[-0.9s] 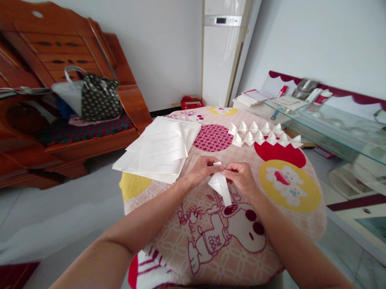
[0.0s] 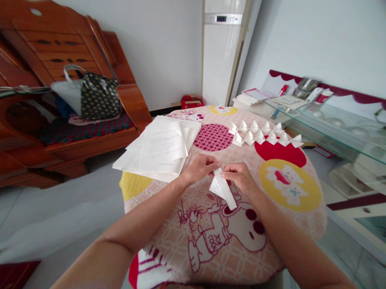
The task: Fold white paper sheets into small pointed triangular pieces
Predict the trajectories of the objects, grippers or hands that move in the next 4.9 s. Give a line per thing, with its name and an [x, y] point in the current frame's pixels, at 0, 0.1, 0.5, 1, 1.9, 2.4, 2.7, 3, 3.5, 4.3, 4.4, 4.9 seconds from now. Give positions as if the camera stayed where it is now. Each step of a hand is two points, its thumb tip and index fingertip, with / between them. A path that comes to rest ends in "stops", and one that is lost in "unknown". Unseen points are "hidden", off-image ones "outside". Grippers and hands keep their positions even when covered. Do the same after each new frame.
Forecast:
folded white paper piece: [221, 187] [221, 187] [221, 187] [220, 181] [211, 169] [214, 169] [214, 169] [219, 160] [219, 160] [220, 167] stops
left hand: [223, 166]/[218, 171] [225, 166]/[217, 171] [226, 168]/[218, 172] [221, 160]/[214, 165] [213, 153]/[205, 161] [216, 157]/[208, 161] [210, 151]/[206, 158] [207, 145]/[207, 151] [218, 156]/[217, 158] [222, 162]/[220, 162] stops
right hand: [221, 174]/[224, 180] [220, 174]/[223, 180] [221, 173]/[226, 180] [221, 174]/[225, 180] [219, 177]/[222, 182] [222, 176]/[225, 181] [224, 175]/[227, 180] [228, 169]/[231, 176] [228, 162]/[228, 171] [223, 166]/[225, 174] stops

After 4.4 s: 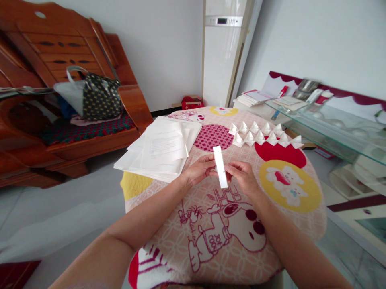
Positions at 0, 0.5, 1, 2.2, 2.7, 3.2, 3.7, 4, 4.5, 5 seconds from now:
folded white paper piece: [220, 167] [221, 167] [226, 167] [231, 163] [221, 156] [225, 158] [223, 173] [224, 174] [225, 175] [226, 178]
left hand: [222, 162]/[221, 163] [222, 162]/[221, 163] [233, 173]/[228, 169] [234, 167]/[234, 169] [222, 156]/[219, 166] [226, 161]/[225, 165] [227, 166]/[220, 171] [228, 168]/[222, 168] [231, 172]/[225, 167] [228, 171]/[223, 174]
right hand: [223, 166]/[226, 175] [226, 167]/[227, 176] [225, 171]/[234, 176] [232, 163]/[229, 155] [224, 167]/[219, 160] [231, 162]/[227, 156] [230, 163]/[226, 163] [229, 167]/[228, 168] [231, 165]/[230, 168] [228, 166]/[231, 170]

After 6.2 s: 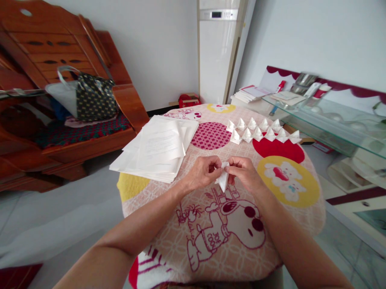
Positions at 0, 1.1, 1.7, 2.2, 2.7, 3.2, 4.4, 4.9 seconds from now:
folded white paper piece: [223, 177] [224, 175] [226, 175] [226, 176] [226, 175] [223, 182] [224, 164] [236, 160]
left hand: [223, 170]/[219, 174] [226, 166]/[220, 173] [228, 169]/[222, 171] [229, 170]/[222, 172] [225, 170]/[221, 172] [229, 169]/[221, 175] [216, 150]/[219, 164] [226, 169]/[224, 165]
right hand: [224, 169]/[229, 173] [224, 168]/[228, 172] [226, 167]/[228, 170] [226, 167]/[228, 170] [231, 163]/[231, 168] [226, 167]/[229, 173] [231, 160]/[231, 166] [241, 155]/[234, 157]

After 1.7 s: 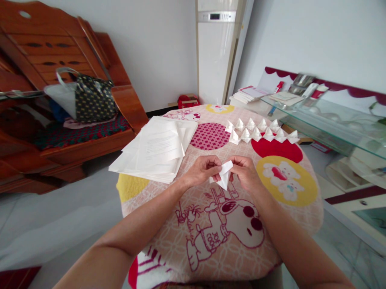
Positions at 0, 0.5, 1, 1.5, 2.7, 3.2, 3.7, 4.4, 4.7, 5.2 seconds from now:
folded white paper piece: [224, 175] [225, 176] [224, 175] [222, 182] [223, 164] [235, 160] [217, 158] [219, 171] [221, 171] [222, 173]
left hand: [227, 169]/[221, 171] [227, 170]/[221, 172] [224, 170]/[219, 172] [228, 169]/[220, 175] [215, 151]/[218, 165] [224, 170]/[223, 165] [212, 153]/[208, 159] [225, 171]/[219, 163] [226, 170]/[221, 164] [222, 169]/[219, 169]
right hand: [225, 167]/[227, 170] [225, 167]/[227, 170] [230, 163]/[230, 168] [225, 167]/[228, 173] [230, 160]/[230, 166] [239, 155]/[233, 157] [236, 155]/[232, 154] [224, 164]/[223, 168] [226, 163]/[227, 167] [225, 164]/[227, 171]

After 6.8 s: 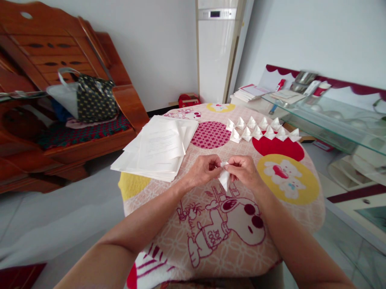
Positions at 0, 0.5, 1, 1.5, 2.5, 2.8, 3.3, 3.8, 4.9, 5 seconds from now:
folded white paper piece: [224, 177] [224, 177] [225, 174] [225, 175] [220, 177] [219, 174] [222, 162] [224, 162] [222, 161] [221, 162]
left hand: [223, 170]/[220, 172] [222, 171]/[220, 172] [226, 169]/[221, 173] [228, 169]/[220, 173] [227, 164]/[218, 169] [225, 160]/[216, 166] [215, 153]/[210, 159] [217, 159]/[212, 163] [219, 171]/[218, 168] [218, 168]/[216, 167]
right hand: [224, 167]/[229, 174] [225, 167]/[229, 174] [227, 166]/[229, 170] [226, 169]/[228, 171] [225, 167]/[227, 173] [224, 167]/[226, 173] [243, 148]/[243, 155] [232, 157]/[231, 162] [226, 165]/[228, 169] [226, 166]/[229, 170]

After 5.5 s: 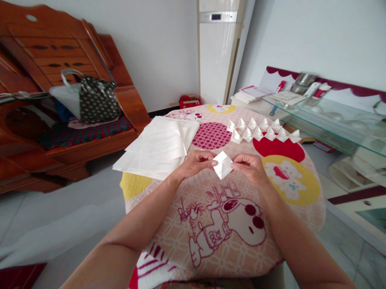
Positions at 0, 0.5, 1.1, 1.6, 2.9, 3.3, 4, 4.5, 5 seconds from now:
folded white paper piece: [223, 165] [223, 164] [223, 166] [222, 168] [218, 163] [217, 164] [221, 173] [226, 168] [229, 165]
left hand: [220, 164]/[215, 169] [220, 163]/[212, 164] [222, 164]/[219, 154] [225, 163]/[222, 166] [220, 156]/[215, 163] [220, 158]/[214, 164] [225, 164]/[214, 171] [226, 166]/[219, 168] [226, 162]/[220, 166]
right hand: [230, 165]/[233, 168] [229, 165]/[232, 169] [228, 164]/[231, 169] [227, 166]/[229, 172] [224, 162]/[224, 168] [224, 163]/[225, 169] [224, 165]/[226, 169] [228, 161]/[231, 167] [232, 158]/[234, 164]

